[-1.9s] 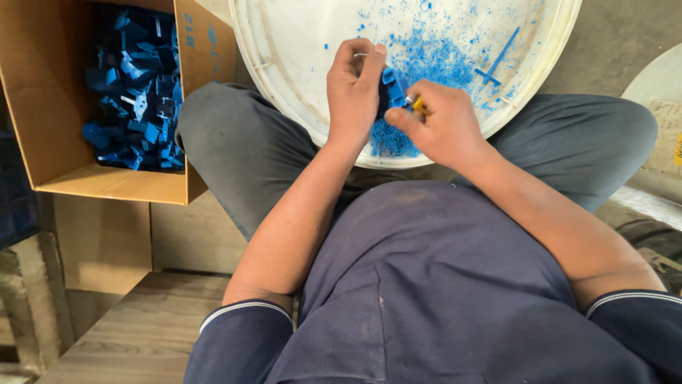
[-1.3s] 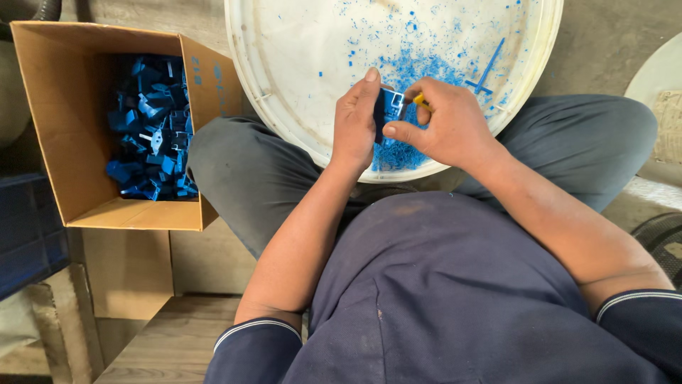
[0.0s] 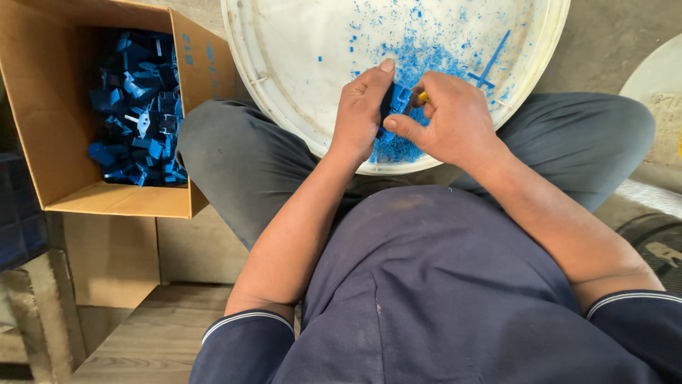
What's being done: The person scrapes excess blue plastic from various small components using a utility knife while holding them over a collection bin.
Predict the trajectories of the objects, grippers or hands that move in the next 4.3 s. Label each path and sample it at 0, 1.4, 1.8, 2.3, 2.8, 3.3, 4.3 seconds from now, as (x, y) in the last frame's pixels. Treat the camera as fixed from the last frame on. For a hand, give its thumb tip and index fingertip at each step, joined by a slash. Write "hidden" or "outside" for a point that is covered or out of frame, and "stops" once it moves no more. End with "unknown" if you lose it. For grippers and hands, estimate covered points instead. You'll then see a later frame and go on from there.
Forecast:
blue molded plastic component: (394, 103) (394, 94) (395, 96) (392, 96) (386, 87) (390, 94) (388, 102)
yellow utility knife: (425, 97) (427, 93) (421, 100) (416, 109) (424, 100) (420, 104) (424, 94)
left hand: (387, 64)/(384, 99) (371, 56)/(375, 95) (377, 58)/(384, 93) (372, 60)/(377, 94) (380, 81)/(377, 75) (381, 97)/(382, 82) (379, 63)/(389, 83)
right hand: (385, 128)/(420, 102) (389, 120)/(419, 95) (390, 118)/(419, 102) (385, 117)/(419, 116) (384, 118)/(412, 103) (384, 120)/(416, 115) (386, 136)/(415, 98)

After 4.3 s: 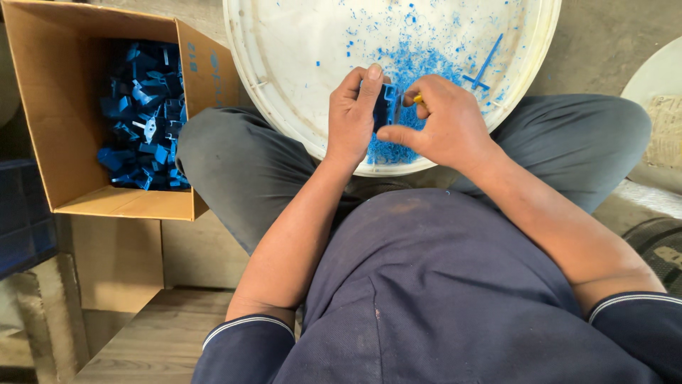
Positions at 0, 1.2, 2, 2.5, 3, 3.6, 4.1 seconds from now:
blue molded plastic component: (386, 107) (388, 113) (388, 109) (387, 107) (385, 104) (372, 91) (377, 95)
yellow utility knife: (421, 99) (411, 112) (410, 111) (408, 110) (407, 119) (415, 109) (412, 111)
left hand: (375, 70)/(387, 88) (383, 71)/(383, 99) (382, 67)/(382, 97) (380, 66)/(380, 95) (374, 61)/(377, 91) (343, 64)/(350, 61) (351, 71)/(358, 66)
right hand: (384, 140)/(412, 103) (377, 151)/(408, 113) (376, 148)/(408, 114) (377, 145)/(405, 111) (375, 144)/(407, 120) (376, 127)/(410, 118) (378, 123)/(406, 117)

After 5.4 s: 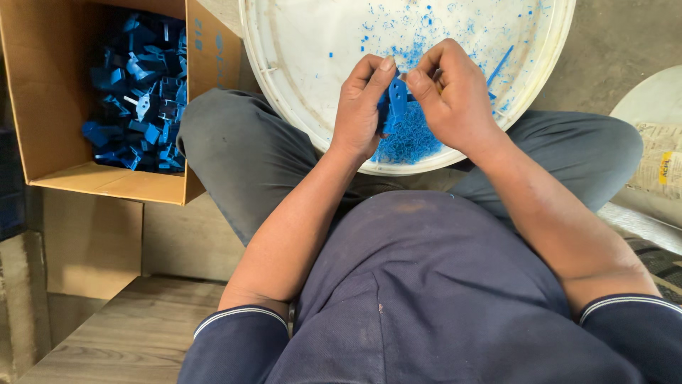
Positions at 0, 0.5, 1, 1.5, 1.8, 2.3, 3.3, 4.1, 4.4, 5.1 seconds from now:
blue molded plastic component: (394, 101) (392, 98) (390, 89) (391, 89) (391, 88) (388, 88) (396, 107) (398, 103) (400, 104) (394, 115)
yellow utility knife: (435, 81) (435, 129) (425, 104) (424, 104) (419, 105) (430, 101) (425, 108) (427, 114) (435, 106) (421, 110)
left hand: (386, 62)/(391, 78) (382, 59)/(384, 75) (390, 60)/(384, 71) (394, 62)/(385, 77) (395, 61)/(384, 79) (406, 68)/(381, 88) (404, 70)/(383, 93) (401, 64)/(395, 76) (390, 69)/(394, 56) (399, 67)/(399, 72)
right hand: (410, 75)/(427, 73) (404, 123)/(417, 124) (389, 127)/(414, 101) (390, 124)/(416, 102) (389, 123)/(410, 102) (407, 102)/(419, 99) (389, 142)/(420, 112) (394, 132)/(412, 115) (410, 110)/(422, 104) (382, 152)/(414, 112)

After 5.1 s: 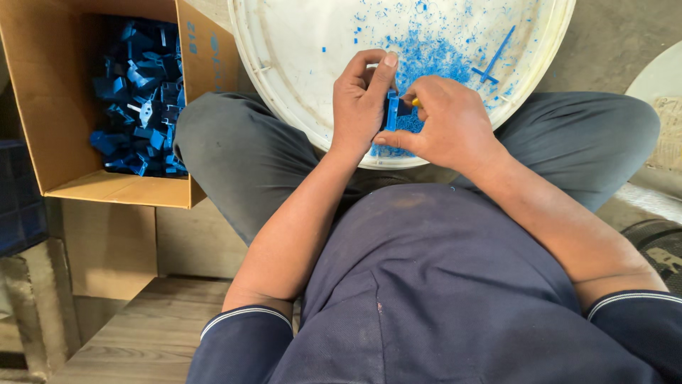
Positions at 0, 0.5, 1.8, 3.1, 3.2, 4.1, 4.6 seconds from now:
yellow utility knife: (418, 102) (415, 106) (417, 107) (412, 114) (410, 124) stops
right hand: (380, 147)/(411, 104) (380, 147)/(412, 109) (381, 144)/(413, 110) (379, 142)/(413, 119) (377, 139)/(413, 126) stops

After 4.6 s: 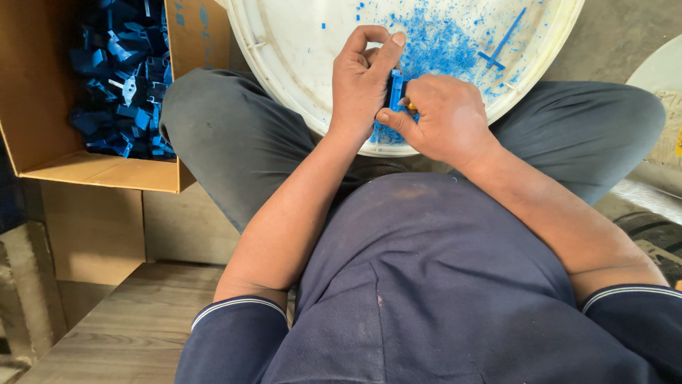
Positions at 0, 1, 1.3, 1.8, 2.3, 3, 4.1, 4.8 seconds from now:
blue molded plastic component: (395, 91) (395, 78) (395, 81) (401, 84) (323, 160) (388, 73) (401, 72) (388, 75)
yellow utility knife: (415, 107) (431, 72) (429, 70) (428, 75) (368, 154) (434, 82) (423, 94) (413, 86)
left hand: (400, 38)/(391, 48) (381, 37)/(387, 66) (384, 38)/(388, 70) (393, 46)/(400, 66) (310, 133)/(320, 147) (373, 37)/(387, 57) (395, 72)/(391, 72) (369, 24)/(376, 55)
right hand: (378, 120)/(417, 112) (391, 113)/(422, 73) (384, 120)/(423, 74) (387, 122)/(426, 79) (324, 188)/(348, 161) (396, 100)/(422, 86) (392, 98)/(424, 108) (417, 81)/(408, 83)

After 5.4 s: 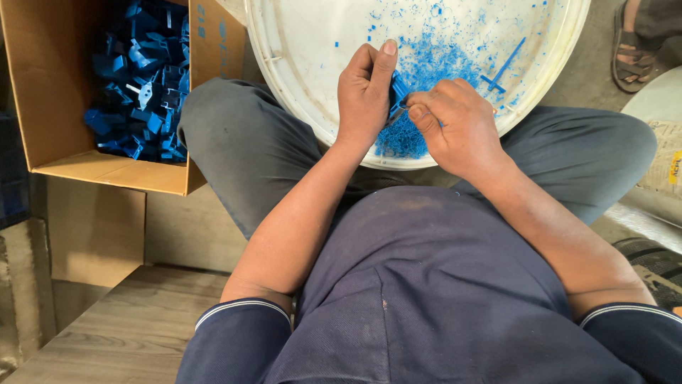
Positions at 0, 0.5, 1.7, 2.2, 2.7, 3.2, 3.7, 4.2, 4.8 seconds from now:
yellow utility knife: (415, 106) (413, 104) (434, 100) (428, 103) (428, 103) (422, 115) (422, 112) (422, 117) (420, 118)
left hand: (391, 47)/(382, 81) (393, 49)/(384, 84) (412, 57)/(402, 84) (414, 58)/(401, 85) (415, 58)/(400, 84) (413, 56)/(398, 83) (408, 52)/(395, 81) stops
right hand: (407, 108)/(411, 105) (407, 107)/(410, 97) (391, 143)/(426, 100) (387, 147)/(424, 102) (389, 146)/(426, 104) (390, 137)/(424, 119) (389, 135)/(420, 115) (389, 135)/(419, 119) (385, 135)/(420, 121)

